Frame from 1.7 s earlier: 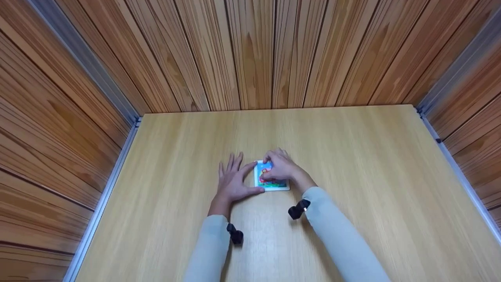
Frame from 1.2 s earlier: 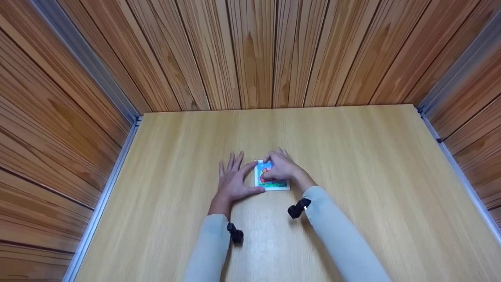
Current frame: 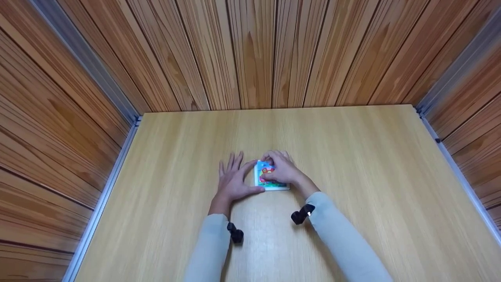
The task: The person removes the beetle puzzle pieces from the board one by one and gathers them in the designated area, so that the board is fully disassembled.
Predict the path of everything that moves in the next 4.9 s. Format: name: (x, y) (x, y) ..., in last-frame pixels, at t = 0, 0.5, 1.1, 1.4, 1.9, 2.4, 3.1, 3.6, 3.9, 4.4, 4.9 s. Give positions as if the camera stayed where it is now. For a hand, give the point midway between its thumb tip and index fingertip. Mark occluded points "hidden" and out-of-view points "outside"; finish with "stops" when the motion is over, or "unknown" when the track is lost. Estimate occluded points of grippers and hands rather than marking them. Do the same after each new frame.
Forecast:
blue sky corner puzzle piece: (262, 165) (261, 165) (261, 165) (262, 164) (270, 160) (282, 155) (300, 152) (304, 155) stops
right hand: (265, 169) (266, 169) (266, 167) (267, 166) (274, 161) (287, 156) (305, 153) stops

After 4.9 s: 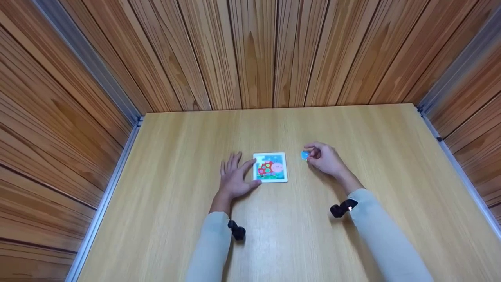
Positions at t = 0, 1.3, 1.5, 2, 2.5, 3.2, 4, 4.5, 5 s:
right hand: (310, 154) (273, 162) (270, 164) (265, 166) stops

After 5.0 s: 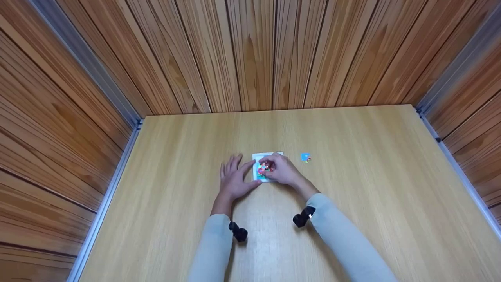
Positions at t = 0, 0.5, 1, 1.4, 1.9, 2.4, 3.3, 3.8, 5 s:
red spotted edge puzzle piece: (263, 166) (263, 165) (266, 164) (275, 162) (284, 159) (293, 158) (305, 164) (308, 168) (308, 169)
right hand: (265, 169) (264, 168) (268, 166) (275, 164) (284, 162) (294, 160) (309, 166) (311, 170) (313, 170)

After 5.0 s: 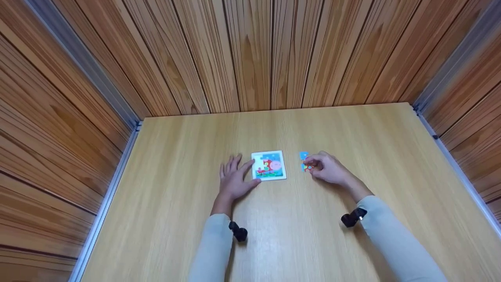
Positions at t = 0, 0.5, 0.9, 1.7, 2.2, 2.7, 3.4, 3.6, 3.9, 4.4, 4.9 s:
right hand: (311, 169) (309, 165) (302, 164) (279, 168) (269, 169) (265, 171) stops

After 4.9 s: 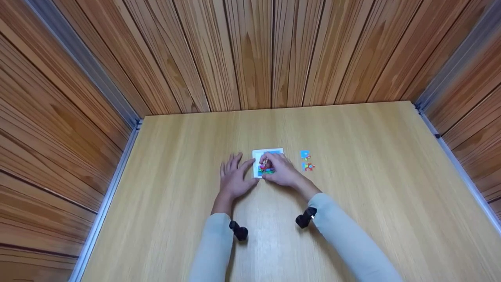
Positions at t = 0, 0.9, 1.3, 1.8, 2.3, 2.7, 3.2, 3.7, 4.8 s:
green and red corner puzzle piece: (263, 170) (263, 169) (263, 169) (263, 169) (266, 168) (270, 168) (277, 167) (287, 166) (306, 171)
right hand: (266, 171) (265, 171) (264, 171) (265, 170) (267, 169) (271, 168) (279, 166) (291, 165) (311, 171)

